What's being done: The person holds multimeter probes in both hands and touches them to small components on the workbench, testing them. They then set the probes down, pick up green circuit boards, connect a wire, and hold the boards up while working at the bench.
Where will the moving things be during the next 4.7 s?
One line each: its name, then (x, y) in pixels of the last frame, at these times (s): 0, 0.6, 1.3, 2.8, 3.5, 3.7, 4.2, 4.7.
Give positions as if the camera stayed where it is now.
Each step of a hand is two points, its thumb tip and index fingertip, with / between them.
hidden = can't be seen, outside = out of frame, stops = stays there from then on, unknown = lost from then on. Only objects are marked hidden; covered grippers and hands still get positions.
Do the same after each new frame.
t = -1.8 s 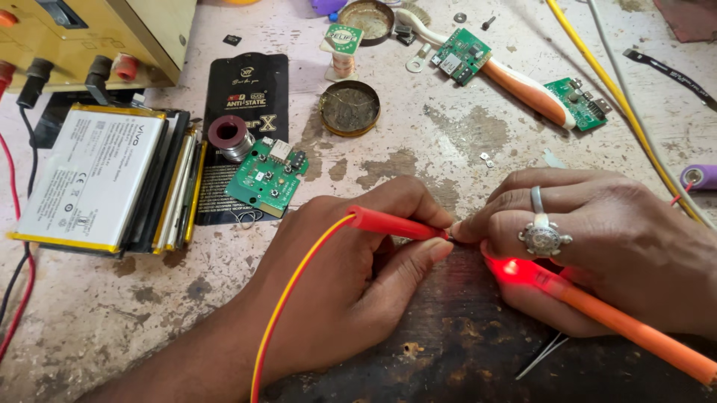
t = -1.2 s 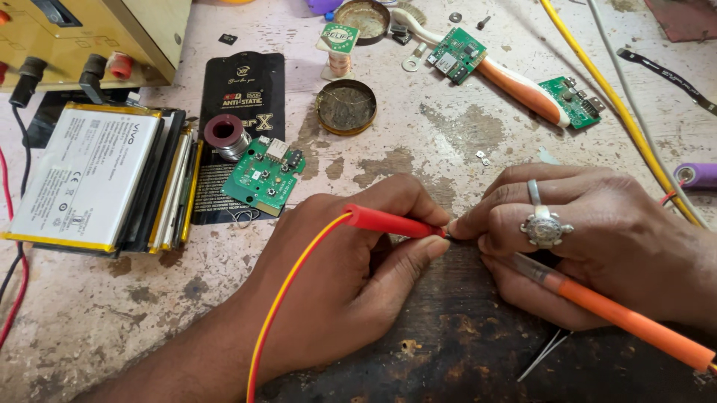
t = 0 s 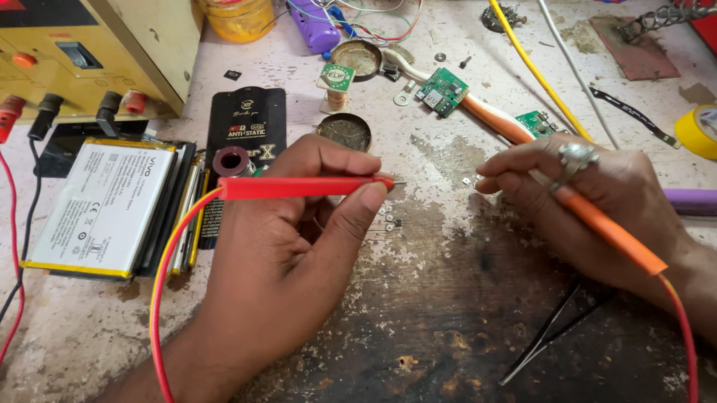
red test probe: (305, 187) (199, 320) (170, 323) (294, 269) (302, 268) stops
orange test probe with LED: (588, 215) (491, 303) (353, 383) (372, 275) (378, 277) (379, 277) (377, 276) (377, 291)
tiny silver tactile switch: (478, 179) (392, 274) hidden hidden hidden hidden hidden hidden
tiny silver tactile switch: hidden hidden (306, 348) (331, 265) stops
left hand: (377, 192)/(372, 176) (259, 328)/(263, 310) (215, 323)/(214, 312) (308, 275)/(310, 266) (320, 273)/(322, 263) (321, 273)/(322, 263) (321, 271)/(321, 263) (320, 276)/(320, 270)
right hand: (500, 184)/(489, 171) (418, 280)/(411, 266) (310, 356)/(316, 345) (348, 273)/(349, 267) (355, 278)/(358, 271) (355, 277)/(359, 272) (354, 275)/(357, 269) (354, 282)/(350, 273)

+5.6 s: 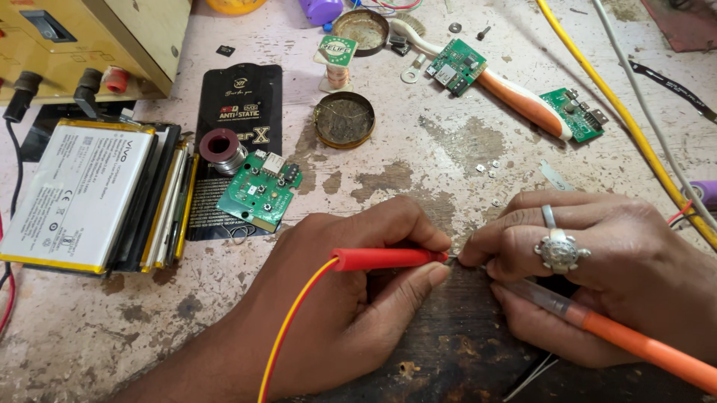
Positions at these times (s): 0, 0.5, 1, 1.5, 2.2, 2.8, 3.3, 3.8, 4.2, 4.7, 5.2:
red test probe: (389, 259) (406, 270) (335, 243) (377, 237) (452, 187) (682, 346) outside (577, 322) (588, 336) (562, 310) (540, 311)
orange test probe with LED: (605, 328) (683, 297) (616, 336) outside outside outside outside outside outside outside outside
tiny silver tactile switch: (454, 254) (493, 266) (463, 261) (519, 270) (690, 299) outside outside hidden hidden hidden hidden
left hand: (437, 279)/(433, 257) (468, 298)/(459, 266) (431, 266)/(428, 249) (497, 274)/(510, 258) (608, 313)/(618, 303) (665, 372)/(690, 281) (713, 379)/outside (660, 339)/(617, 314) (675, 362)/(612, 332) (663, 347)/(621, 326) (645, 339)/(615, 304)
right hand: (513, 298)/(477, 258) (553, 269)/(557, 243) (494, 288)/(479, 260) (553, 266)/(547, 252) (618, 302)/(597, 264) (675, 296)/(632, 245) (661, 308)/(632, 275) (686, 298)/(646, 266) (662, 307)/(624, 277) (658, 298)/(623, 279) (691, 230)/(665, 205)

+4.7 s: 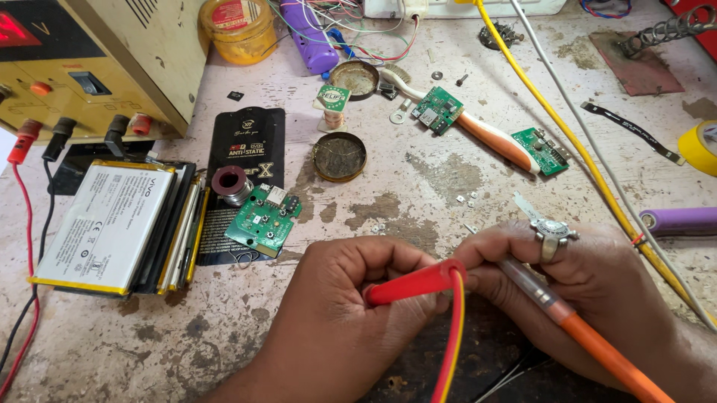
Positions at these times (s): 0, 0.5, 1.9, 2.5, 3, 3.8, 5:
red test probe: (412, 283) (397, 282) (97, 301) (276, 291) (324, 281) (343, 271) (341, 272)
orange test probe with LED: (574, 325) (603, 304) (406, 352) (513, 300) (508, 288) (506, 278) (504, 284)
left hand: (447, 296)/(440, 291) (435, 292)/(429, 278) (240, 262)/(220, 245) (338, 315)/(349, 286) (372, 285)/(368, 257) (392, 271)/(383, 247) (388, 273)/(382, 249)
right hand: (473, 281)/(460, 273) (490, 247)/(481, 234) (346, 301)/(342, 280) (420, 274)/(416, 249) (442, 276)/(439, 254) (446, 275)/(458, 264) (438, 277)/(453, 264)

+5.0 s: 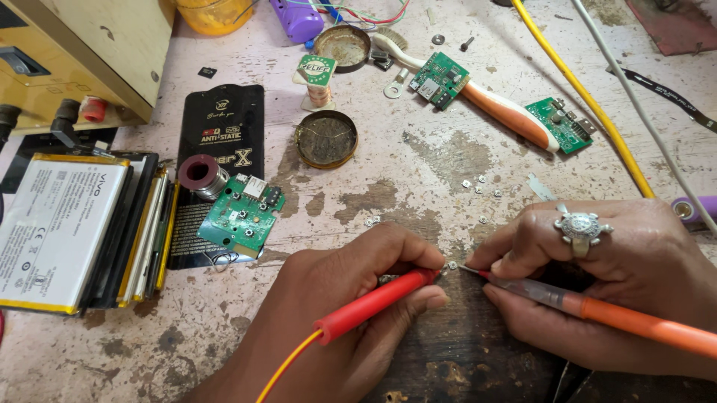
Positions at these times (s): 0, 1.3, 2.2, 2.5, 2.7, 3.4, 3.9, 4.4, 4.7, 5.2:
red test probe: (376, 301) (378, 300) (374, 311) (372, 318) (371, 324) (373, 333) (274, 334) (104, 286) (82, 300) (79, 278)
orange test probe with LED: (596, 310) (602, 313) (597, 354) (593, 375) (608, 385) (623, 402) outside (680, 243) (667, 241) (541, 386)
left hand: (441, 302)/(430, 269) (439, 302)/(427, 261) (436, 315)/(425, 279) (438, 322)/(425, 282) (437, 331)/(422, 290) (438, 346)/(425, 300) (384, 326)/(373, 286) (243, 283)/(231, 243) (225, 293)/(216, 255) (217, 266)/(208, 235)
right hand: (497, 296)/(519, 281) (501, 300)/(522, 282) (495, 310)/(501, 291) (499, 323)/(476, 293) (496, 330)/(487, 304) (503, 338)/(463, 291) (494, 347)/(460, 309) (533, 193)/(499, 192) (527, 194)/(492, 190) (401, 313)/(391, 325)

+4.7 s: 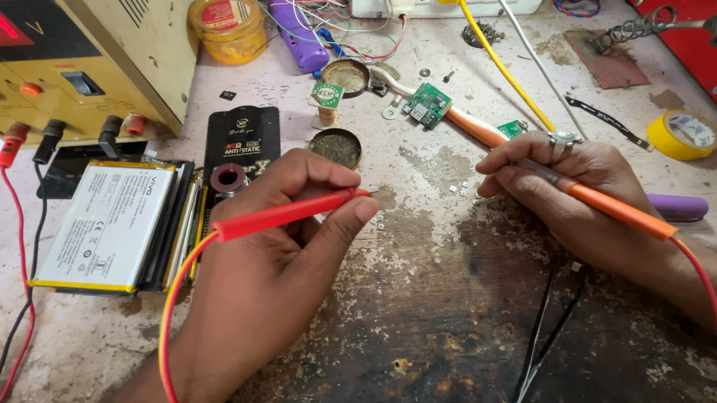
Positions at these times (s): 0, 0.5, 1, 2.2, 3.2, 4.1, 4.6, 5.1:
red test probe: (289, 213) (284, 203) (343, 249) (386, 271) stops
orange test probe with LED: (588, 196) (524, 275) (580, 258) (551, 254) (544, 257) (546, 270) (545, 262) (543, 271)
left hand: (367, 206)/(354, 193) (363, 193)/(346, 183) (402, 253)/(389, 235) (437, 265)/(426, 239) (435, 267)/(427, 240) (434, 268)/(430, 243) (434, 269)/(427, 242) (436, 268)/(422, 242)
right hand: (509, 174)/(487, 174) (437, 247)/(431, 254) (500, 264)/(495, 269) (486, 257)/(486, 240) (480, 259)/(488, 247) (483, 265)/(488, 253) (485, 263)/(489, 247) (480, 267)/(490, 251)

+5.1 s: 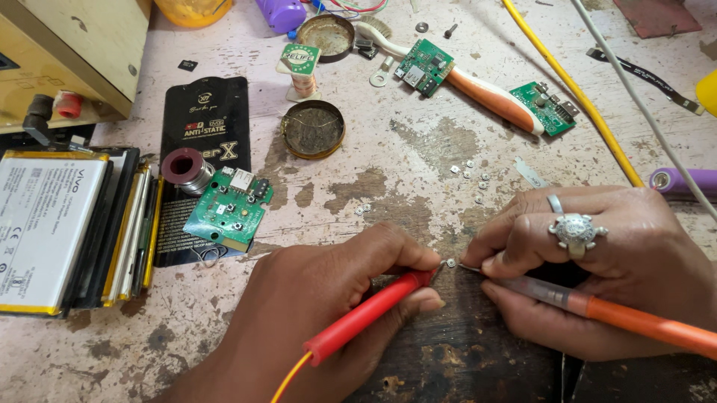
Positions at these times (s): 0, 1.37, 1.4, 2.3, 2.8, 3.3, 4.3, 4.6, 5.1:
red test probe: (370, 312) (376, 346) (377, 346) (361, 337) (358, 336) (356, 339) (361, 357) (370, 370) (370, 382)
orange test probe with LED: (596, 309) (632, 370) (632, 370) (583, 349) (575, 353) (575, 355) (582, 395) outside outside
tiny silver tactile switch: (450, 262) (450, 262) (450, 262) (450, 262) (450, 262) (450, 262) (435, 273) (440, 276) (441, 282)
left hand: (441, 307)/(422, 266) (445, 348)/(431, 307) (448, 351)/(433, 310) (423, 351)/(409, 308) (419, 351)/(408, 309) (419, 351)/(409, 312) (420, 376)/(410, 335) (431, 388)/(422, 350) outside/(422, 365)
right hand: (501, 296)/(517, 277) (516, 333)/(529, 314) (517, 335)/(532, 316) (487, 326)/(490, 310) (482, 323)/(491, 310) (483, 328)/(491, 315) (477, 339)/(473, 334) (496, 351)/(473, 337) (495, 370)/(469, 353)

